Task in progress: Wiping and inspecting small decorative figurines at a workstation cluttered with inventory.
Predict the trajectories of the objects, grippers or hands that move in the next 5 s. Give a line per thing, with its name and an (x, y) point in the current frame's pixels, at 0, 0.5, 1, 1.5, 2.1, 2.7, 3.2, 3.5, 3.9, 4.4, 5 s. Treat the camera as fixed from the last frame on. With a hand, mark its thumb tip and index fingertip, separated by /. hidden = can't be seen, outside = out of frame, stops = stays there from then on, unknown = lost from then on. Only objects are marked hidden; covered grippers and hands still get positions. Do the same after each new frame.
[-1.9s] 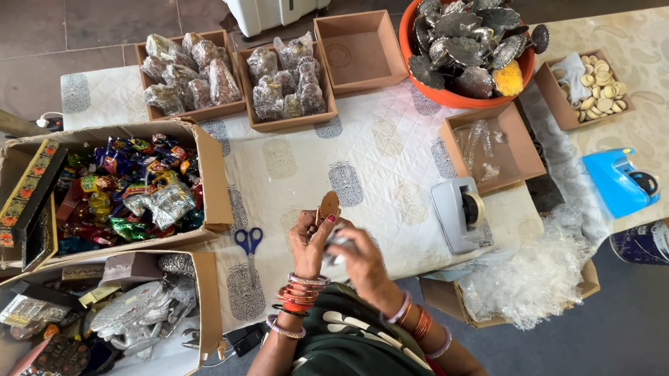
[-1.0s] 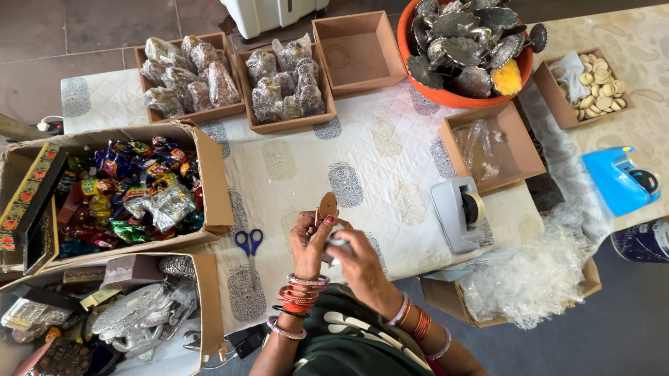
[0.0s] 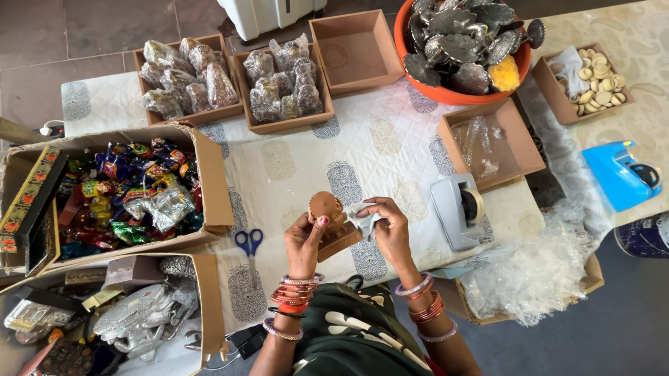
small white wiping cloth: (361, 217) (357, 228) (356, 239) (354, 240) (332, 242) (330, 251) (334, 247) (334, 250) (342, 242) (337, 245) (330, 251)
left hand: (324, 219)/(327, 218) (319, 217)/(320, 212) (319, 217)/(322, 211) (315, 219)/(320, 212) (312, 215)/(343, 212) (324, 217)/(346, 208) (321, 221)/(344, 210) (322, 220)/(342, 208) stops
right hand: (378, 224)/(360, 216) (363, 233)/(352, 233) (364, 242)/(351, 242) (358, 246)/(352, 238) (350, 242)/(335, 237) (347, 252)/(331, 243) (352, 247)/(330, 247) (352, 255)/(328, 249) (354, 243)/(336, 243) (348, 248)/(331, 247) (345, 248)/(326, 251)

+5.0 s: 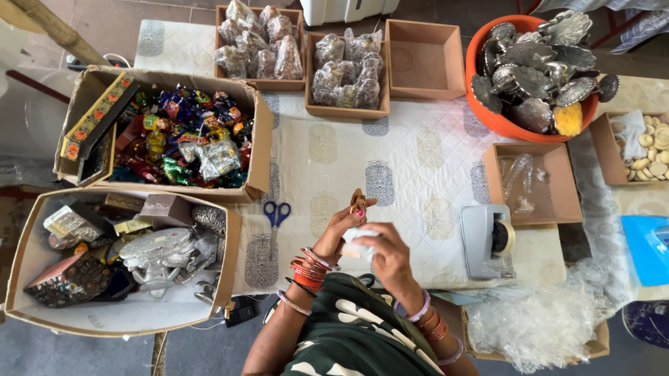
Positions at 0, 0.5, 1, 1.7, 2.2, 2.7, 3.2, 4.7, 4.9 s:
small white wiping cloth: (359, 241) (363, 235) (369, 233) (363, 246) (387, 223) (365, 237) (369, 231) (377, 220) (355, 238)
left hand: (361, 213)/(375, 201) (354, 214)/(369, 201) (355, 215)/(370, 202) (363, 216)/(375, 204) (354, 208)/(375, 201) (355, 210)/(363, 201) (357, 210)/(362, 200) (354, 209)/(358, 196) (350, 210)/(353, 200)
right hand: (373, 242)/(356, 240) (371, 235)/(361, 230) (379, 236)/(367, 229) (380, 247)/(358, 243) (402, 228)/(391, 217) (364, 245)/(363, 234) (371, 236)/(370, 226) (387, 227)/(378, 217) (360, 244)/(352, 240)

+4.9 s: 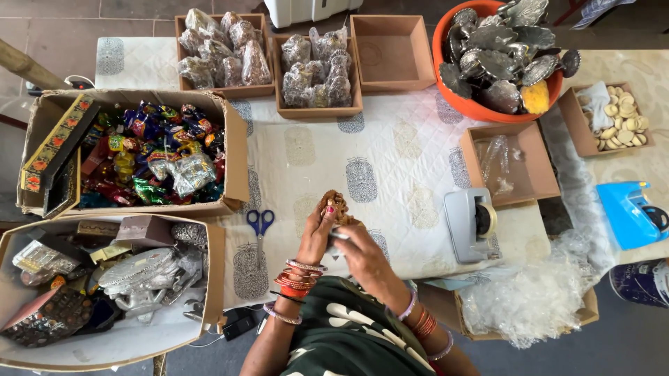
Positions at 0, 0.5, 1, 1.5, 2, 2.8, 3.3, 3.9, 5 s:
brown carved figurine: (334, 216) (337, 219) (339, 223) (343, 225) (342, 224) (338, 228) (346, 232) (343, 236) (340, 229)
small white wiping cloth: (338, 240) (343, 235) (356, 222) (365, 216) (351, 238) (365, 241) (354, 228) (350, 216) (343, 233)
left hand: (331, 213)/(334, 202) (333, 213)/(334, 201) (334, 215)/(337, 203) (337, 214)/(343, 205) (344, 219)/(344, 205) (329, 215)/(331, 205) (333, 217)/(340, 217) (328, 217)/(328, 210) (320, 211)/(336, 214)
right hand: (343, 246)/(335, 242) (351, 237)/(341, 234) (365, 225)/(356, 219) (377, 224)/(368, 214) (364, 239)/(351, 235) (365, 250)/(358, 240) (355, 234)/(350, 220) (355, 223)/(346, 208) (348, 244)/(337, 231)

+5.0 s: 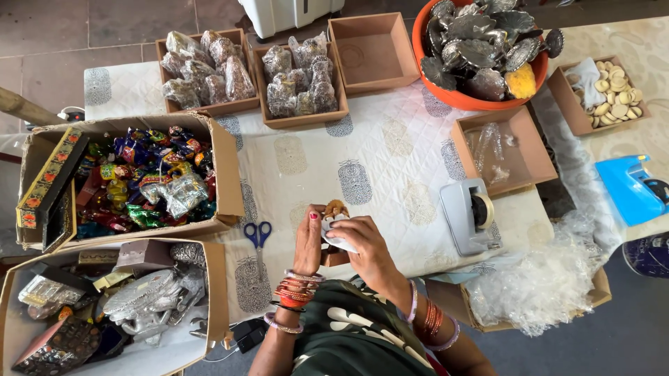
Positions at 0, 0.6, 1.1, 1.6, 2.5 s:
small white wiping cloth: (338, 234) (352, 212) (351, 214) (339, 220) (333, 244)
left hand: (313, 214)/(329, 215) (322, 218)/(337, 220) (317, 217)/(333, 219) (310, 217)/(331, 218) (301, 222)/(333, 216)
right hand: (344, 244)/(331, 232) (359, 216)/(349, 205) (355, 220)/(346, 207) (348, 233)/(337, 224) (342, 254)/(325, 252)

